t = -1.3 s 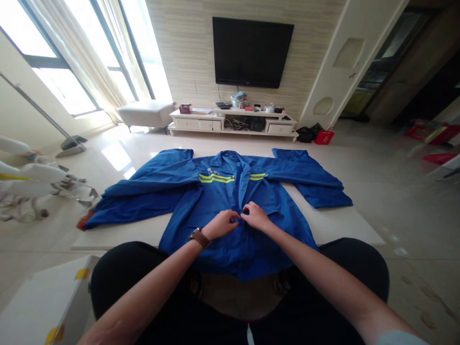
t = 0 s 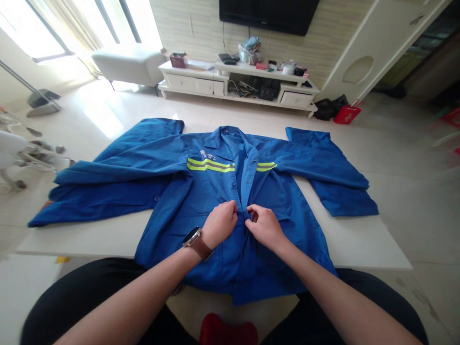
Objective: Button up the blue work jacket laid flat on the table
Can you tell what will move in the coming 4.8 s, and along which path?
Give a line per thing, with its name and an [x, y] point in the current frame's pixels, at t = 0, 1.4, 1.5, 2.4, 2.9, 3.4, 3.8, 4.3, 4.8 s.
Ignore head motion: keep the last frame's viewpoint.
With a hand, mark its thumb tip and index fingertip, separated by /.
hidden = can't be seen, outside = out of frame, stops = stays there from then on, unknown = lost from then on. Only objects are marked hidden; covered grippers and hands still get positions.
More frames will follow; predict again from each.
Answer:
left hand: [233, 213]/[237, 213] [235, 209]/[235, 207] [233, 211]/[235, 206] [234, 211]/[234, 207] [238, 211]/[234, 205] stops
right hand: [249, 220]/[244, 213] [239, 213]/[238, 214] [239, 213]/[238, 213] [240, 216]/[238, 214] [240, 216]/[239, 213] stops

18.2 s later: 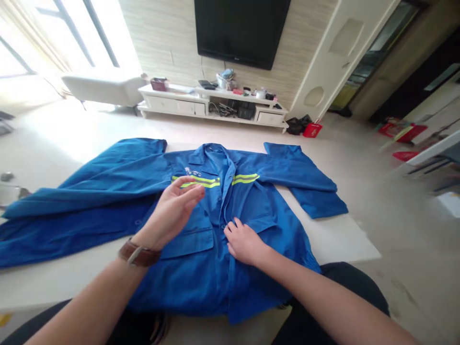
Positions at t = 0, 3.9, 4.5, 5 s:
left hand: [203, 185]/[195, 177] [241, 249]/[250, 224] unknown

